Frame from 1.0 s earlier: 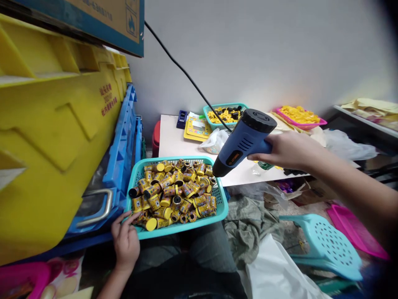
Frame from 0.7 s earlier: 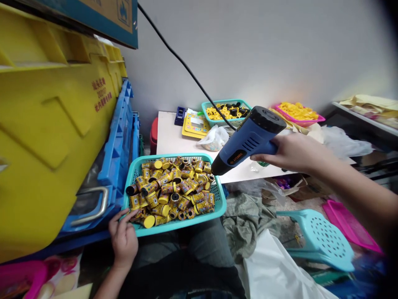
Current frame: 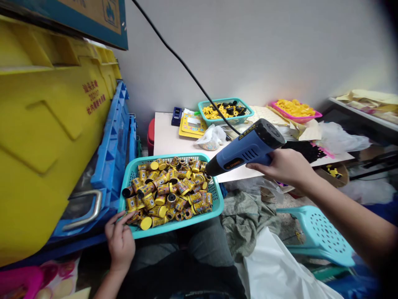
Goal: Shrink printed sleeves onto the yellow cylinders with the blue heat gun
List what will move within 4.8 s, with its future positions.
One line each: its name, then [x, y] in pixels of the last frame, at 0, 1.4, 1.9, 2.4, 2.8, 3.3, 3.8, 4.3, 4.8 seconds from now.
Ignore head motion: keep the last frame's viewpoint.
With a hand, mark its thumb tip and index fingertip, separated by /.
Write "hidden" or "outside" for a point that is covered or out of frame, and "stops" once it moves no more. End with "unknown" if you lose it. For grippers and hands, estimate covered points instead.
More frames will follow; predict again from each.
blue heat gun: [246, 148] [221, 144] [255, 141] [251, 141] [249, 133] [259, 136] [250, 156] [263, 162] [267, 170]
left hand: [126, 224]/[134, 214] [126, 224]/[133, 214] [158, 222]/[159, 211] [192, 185]/[197, 180] [204, 174]/[196, 176] [197, 177]/[199, 177] [182, 174]/[192, 169] [138, 232]/[149, 224] [127, 224]/[134, 211]
right hand: [246, 165]/[265, 161] [224, 161]/[237, 154] [254, 160]/[267, 150] [255, 161]/[260, 150] [251, 153]/[257, 145] [260, 157]/[265, 147] [253, 175]/[261, 166] [260, 180]/[273, 170] [264, 188]/[281, 186]

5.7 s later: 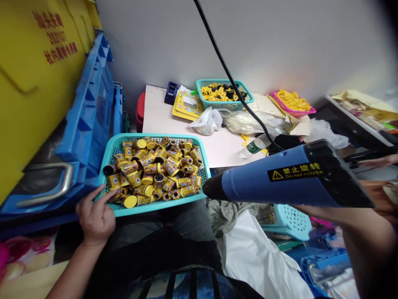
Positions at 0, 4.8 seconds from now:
blue heat gun: [289, 179] [236, 246]
right hand: [282, 193]/[292, 187] [260, 229]/[238, 214]

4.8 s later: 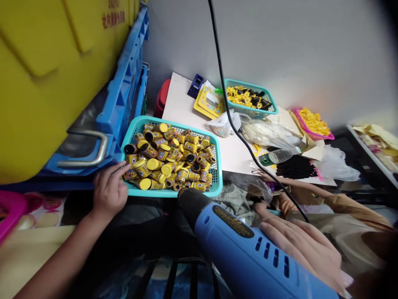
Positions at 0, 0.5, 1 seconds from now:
blue heat gun: [252, 253] [247, 262] [247, 272]
right hand: [280, 243]/[258, 223] [278, 254]/[260, 236] [280, 257]/[259, 244]

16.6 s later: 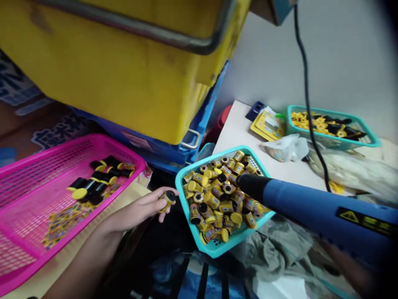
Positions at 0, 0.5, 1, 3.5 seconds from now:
blue heat gun: hidden hidden [349, 226] [356, 217]
teal basket of sleeved yellow cylinders: [224, 199] [224, 199] [219, 193] [217, 194]
left hand: [169, 200]/[178, 194] [218, 184]/[225, 173] [184, 169]/[184, 164] [196, 169]/[192, 171]

